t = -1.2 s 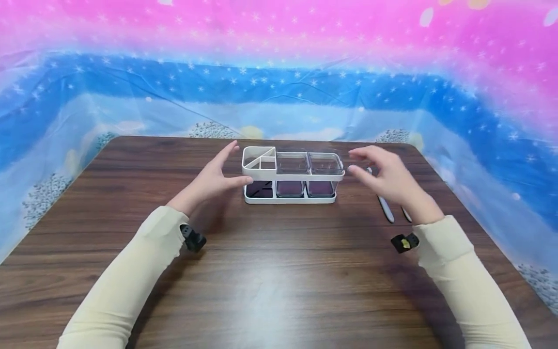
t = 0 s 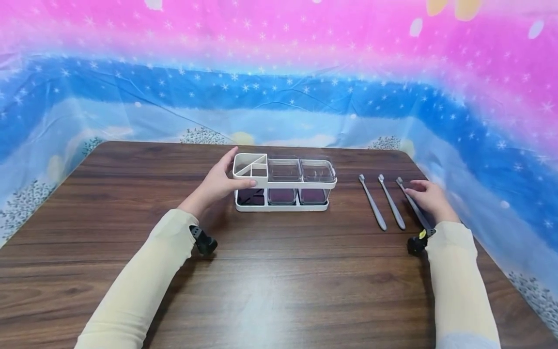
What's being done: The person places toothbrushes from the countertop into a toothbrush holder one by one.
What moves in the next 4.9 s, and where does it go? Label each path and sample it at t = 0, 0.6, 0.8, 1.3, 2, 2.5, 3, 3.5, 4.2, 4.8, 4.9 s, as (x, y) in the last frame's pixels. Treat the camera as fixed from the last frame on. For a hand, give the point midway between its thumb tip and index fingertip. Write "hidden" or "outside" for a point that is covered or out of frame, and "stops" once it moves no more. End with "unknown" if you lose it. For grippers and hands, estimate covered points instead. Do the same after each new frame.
gray toothbrush: (416, 207) (414, 206) (413, 206) (413, 206) (408, 181) (391, 158) (355, 134) (314, 122) (275, 114) (263, 144) (262, 150)
right hand: (396, 185) (395, 189) (395, 190) (394, 191) (388, 163) (370, 138) (339, 115) (302, 104) (269, 105) (257, 133) (255, 138)

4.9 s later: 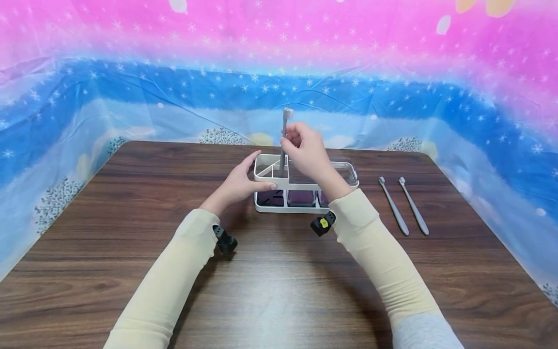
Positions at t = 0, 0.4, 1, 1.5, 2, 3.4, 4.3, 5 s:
gray toothbrush: (283, 151) (278, 164) (276, 168) stops
right hand: (277, 139) (271, 152) (269, 156) (268, 156) (279, 149) (398, 164) (399, 187) (397, 192)

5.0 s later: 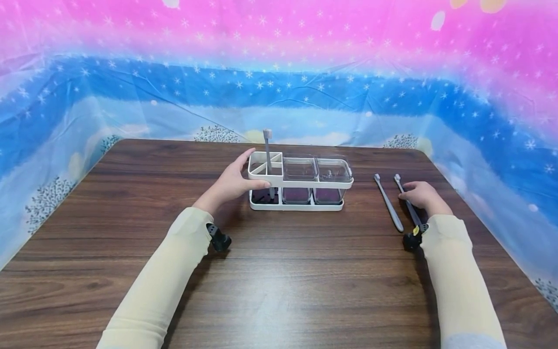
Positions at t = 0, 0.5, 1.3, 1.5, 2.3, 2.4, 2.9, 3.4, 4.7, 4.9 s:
gray toothbrush: (409, 204) (407, 203) (407, 183) (403, 178) (361, 145) (355, 143) (325, 134) (304, 131) (282, 144) (280, 151)
right hand: (391, 189) (390, 190) (387, 167) (383, 160) (342, 131) (336, 129) (309, 123) (291, 118) (276, 138) (274, 145)

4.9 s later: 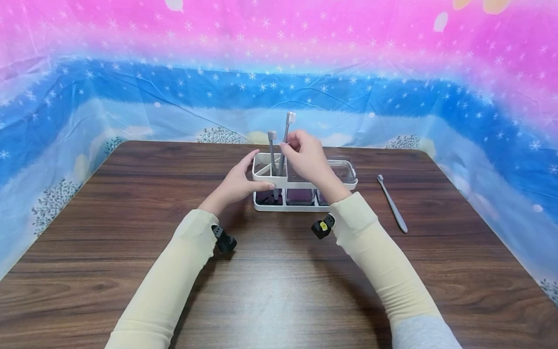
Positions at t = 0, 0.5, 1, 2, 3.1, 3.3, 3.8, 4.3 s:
gray toothbrush: (284, 152) (283, 161) stops
right hand: (278, 146) (277, 156) (278, 159) (284, 155) (376, 147) (382, 153) (377, 178) (375, 188)

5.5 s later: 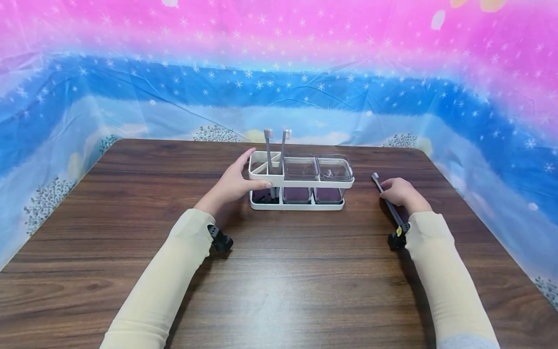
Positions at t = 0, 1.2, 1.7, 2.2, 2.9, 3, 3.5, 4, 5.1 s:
gray toothbrush: (389, 203) (382, 150) (355, 133) (325, 127) (286, 127) (284, 128) (279, 149) (274, 166) (270, 175)
right hand: (371, 189) (365, 137) (340, 121) (313, 115) (279, 121) (278, 122) (272, 139) (269, 155) (263, 167)

